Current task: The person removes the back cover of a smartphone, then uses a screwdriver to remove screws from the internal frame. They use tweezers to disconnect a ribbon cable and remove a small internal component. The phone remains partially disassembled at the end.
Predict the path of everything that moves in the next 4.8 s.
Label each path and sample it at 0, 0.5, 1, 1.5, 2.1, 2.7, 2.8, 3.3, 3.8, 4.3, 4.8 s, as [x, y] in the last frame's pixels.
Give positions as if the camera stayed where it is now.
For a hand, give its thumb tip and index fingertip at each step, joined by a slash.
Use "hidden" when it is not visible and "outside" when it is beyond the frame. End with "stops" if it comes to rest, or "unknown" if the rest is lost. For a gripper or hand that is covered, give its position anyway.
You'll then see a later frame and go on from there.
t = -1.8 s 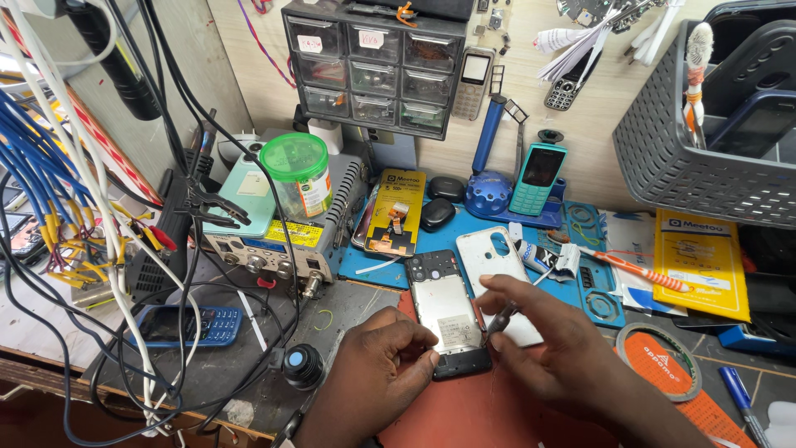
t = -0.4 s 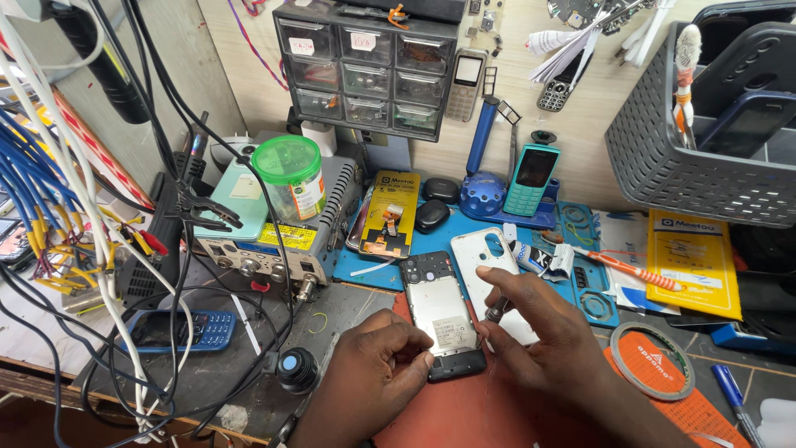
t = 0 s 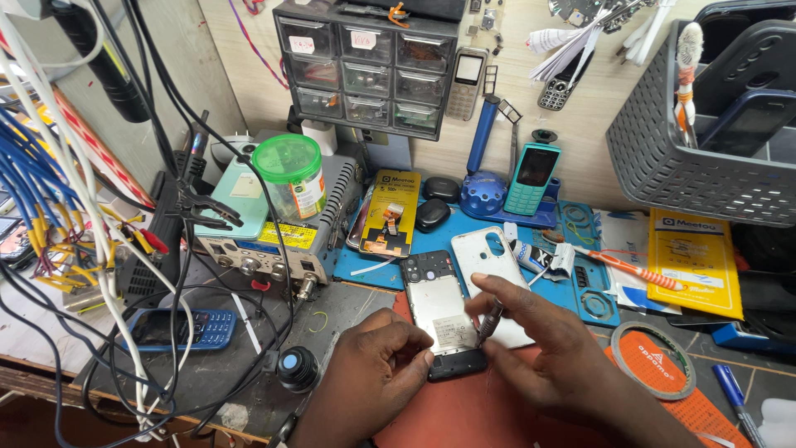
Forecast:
silver precision screwdriver: [489, 324] [499, 312] [471, 331] [453, 344] [423, 350] [426, 363] [430, 357] [437, 355] [468, 330] [581, 320] [563, 334]
left hand: [429, 360]/[426, 348] [429, 357]/[427, 343] [409, 339]/[416, 328] [410, 339]/[418, 328] [444, 372]/[431, 352] [387, 301]/[405, 296] [390, 300]/[406, 295] [417, 310]/[420, 299] [432, 346]/[439, 317] [420, 343]/[421, 334] [399, 318]/[406, 310]
right hand: [488, 350]/[477, 280] [494, 338]/[491, 262] [469, 359]/[475, 287] [454, 369]/[447, 301] [445, 364]/[424, 316] [456, 369]/[443, 342] [451, 358]/[451, 337] [455, 365]/[450, 322] [482, 336]/[485, 300] [567, 319]/[608, 271] [458, 364]/[522, 299]

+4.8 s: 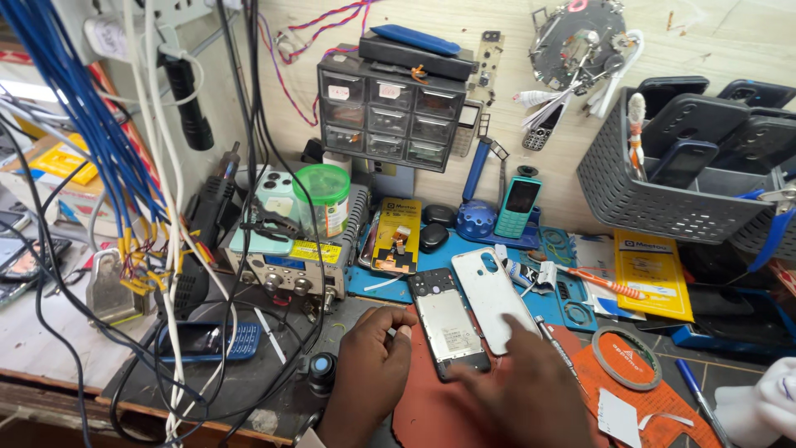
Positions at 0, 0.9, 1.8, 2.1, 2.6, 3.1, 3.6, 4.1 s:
opened black smartphone: [448, 324] [464, 296] [417, 338] [421, 358] [415, 364] [414, 363] [414, 342] [411, 340]
small black speaker cover piece: [463, 367] hidden [481, 363] hidden hidden hidden [479, 382] [459, 385]
left hand: [405, 331]/[411, 323] [438, 326]/[444, 329] [435, 372]/[445, 351] [438, 379]/[451, 350] [430, 382]/[439, 346] [426, 382]/[427, 342] [437, 376]/[430, 334] [386, 326]/[421, 307]
right hand: [459, 373]/[512, 311] [493, 323]/[517, 303] [478, 381]/[508, 337] [473, 378]/[506, 336] [461, 377]/[499, 343] [462, 378]/[497, 353] [481, 354]/[488, 345] [438, 424]/[474, 348]

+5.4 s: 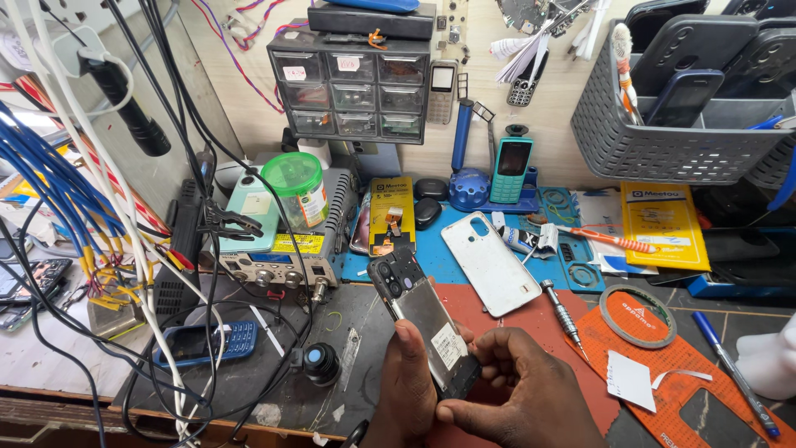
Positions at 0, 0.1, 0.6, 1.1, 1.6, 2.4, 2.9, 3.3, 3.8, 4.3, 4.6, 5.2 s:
opened black smartphone: [424, 324] [424, 324] [429, 310] [430, 307] [432, 307] [434, 310] [425, 309] [419, 314] [416, 319] [416, 324] [420, 327] [431, 342]
silver precision screwdriver: [565, 319] [565, 319] [565, 319] [565, 319] [565, 319] [565, 319] [565, 319] [565, 319] [565, 319] [556, 312] [578, 307] [564, 331]
small black speaker cover piece: [463, 377] [463, 377] [468, 366] [472, 355] hidden hidden hidden [478, 350] [480, 355] [467, 368] [475, 372] [486, 402]
left hand: [391, 327]/[456, 334] [392, 330]/[457, 336] [441, 333]/[455, 315] [457, 334]/[433, 285] [468, 339]/[434, 285] [469, 338]/[434, 287] [474, 362]/[433, 293] [468, 366]/[413, 277] [471, 380]/[409, 279] [442, 382]/[410, 281] [456, 389]/[417, 277] [479, 415]/[431, 291]
right hand: [438, 405]/[474, 351] [437, 406]/[472, 352] [464, 391]/[468, 347] [489, 367]/[484, 346] [490, 369]/[483, 342] [489, 362]/[484, 345] [487, 363]/[488, 344] [486, 383]/[501, 319] [491, 393]/[499, 332] [547, 335]/[565, 304] [564, 319]/[596, 253] [552, 349]/[581, 287]

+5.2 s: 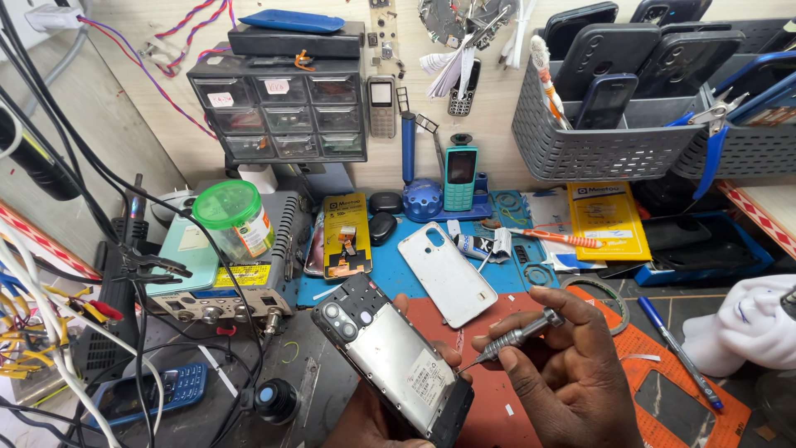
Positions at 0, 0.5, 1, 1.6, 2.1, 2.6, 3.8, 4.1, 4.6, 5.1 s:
opened black smartphone: [394, 358] [394, 357] [396, 358] [397, 358] [396, 358] [390, 353] [371, 346] [374, 359] stops
silver precision screwdriver: [511, 339] [509, 338] [505, 344] [503, 345] [502, 344] [522, 328] [524, 349] [523, 356] [497, 384] [502, 374]
small black speaker cover piece: [453, 413] [451, 411] [454, 408] [456, 407] [456, 404] [452, 395] [445, 377] [456, 391] [461, 388] [467, 391]
left hand: [444, 430]/[393, 305] [440, 434]/[391, 306] [444, 440]/[390, 308] [448, 439]/[392, 311] [447, 438]/[390, 313] [442, 424]/[384, 308] [426, 407]/[368, 297] [438, 426]/[373, 301] [442, 426]/[375, 302] [443, 430]/[374, 301]
right hand: [512, 351]/[533, 288] [513, 353]/[532, 293] [499, 357]/[521, 317] [497, 361]/[509, 320] [497, 356]/[507, 315] [518, 340]/[528, 297] [523, 363]/[543, 307] [523, 374]/[538, 312] [465, 395]/[467, 370] [478, 376]/[462, 380]

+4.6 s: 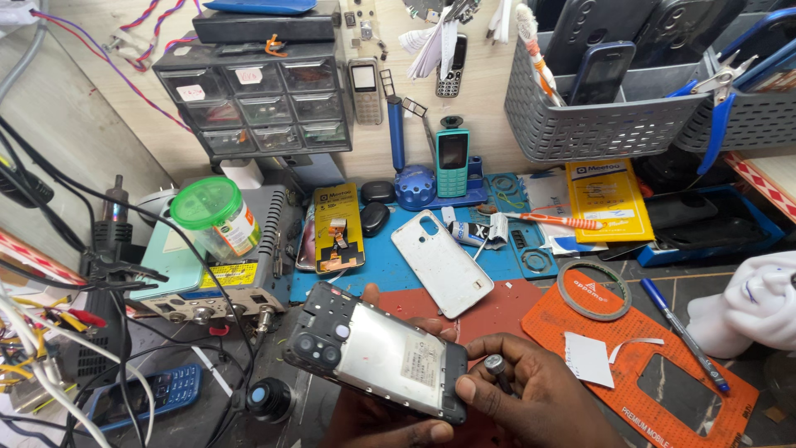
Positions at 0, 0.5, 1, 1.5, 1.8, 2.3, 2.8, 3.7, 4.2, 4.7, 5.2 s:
opened black smartphone: [377, 353] [375, 355] [352, 333] [383, 346] [388, 345] [397, 344] [407, 346] [404, 346] [401, 345] [385, 347] [377, 347]
silver precision screwdriver: [498, 371] [502, 362] [508, 351] [512, 368] [534, 338] [521, 345] stops
small black speaker cover piece: [454, 383] [460, 386] [464, 365] [456, 360] stops
left hand: [441, 418]/[370, 294] [441, 422]/[369, 293] [404, 383]/[352, 284] [398, 374]/[389, 291] [371, 331]/[407, 292] [374, 323]/[416, 296] [388, 323]/[430, 306] [383, 322]/[424, 306] [371, 317]/[424, 314] [347, 321]/[400, 312] [341, 315]/[394, 312]
right hand: [466, 383]/[468, 357] [478, 365]/[463, 368] [475, 355]/[491, 326] [483, 382]/[483, 340] [521, 341]/[526, 315] [486, 367]/[484, 348] [473, 393]/[461, 369] [464, 395]/[454, 374] [475, 384]/[468, 353] [641, 323]/[650, 299] [628, 349]/[638, 336]

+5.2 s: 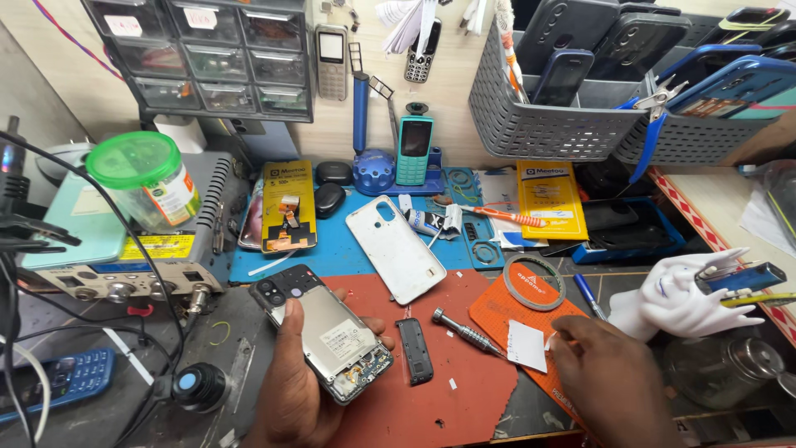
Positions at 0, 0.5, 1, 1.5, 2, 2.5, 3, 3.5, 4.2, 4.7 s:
opened black smartphone: [321, 333] [334, 327] [338, 335] [335, 334] [334, 332] [330, 338] [322, 338] [317, 335] stops
metal tweezers: hidden hidden [475, 241] [577, 341] [497, 393] [486, 421] [431, 440] [412, 445] [401, 444] [395, 444]
crumpled glue tube: [435, 221] [419, 221] [435, 204] [446, 201] stops
left hand: [284, 299]/[341, 298] [302, 294]/[354, 289] [303, 303]/[355, 297] [307, 310]/[354, 295] [312, 314]/[373, 311] [316, 325]/[381, 330] [295, 339]/[357, 324] [289, 332]/[361, 326] [281, 333]/[361, 328] [278, 330]/[359, 326]
right hand: [553, 338]/[562, 328] [448, 246]/[438, 242] [475, 205]/[458, 201] [501, 339]/[511, 326] [438, 401]/[447, 377] [427, 413]/[437, 402] [407, 423]/[416, 418] [393, 430]/[401, 426] [389, 447]/[390, 431] outside/[387, 438]

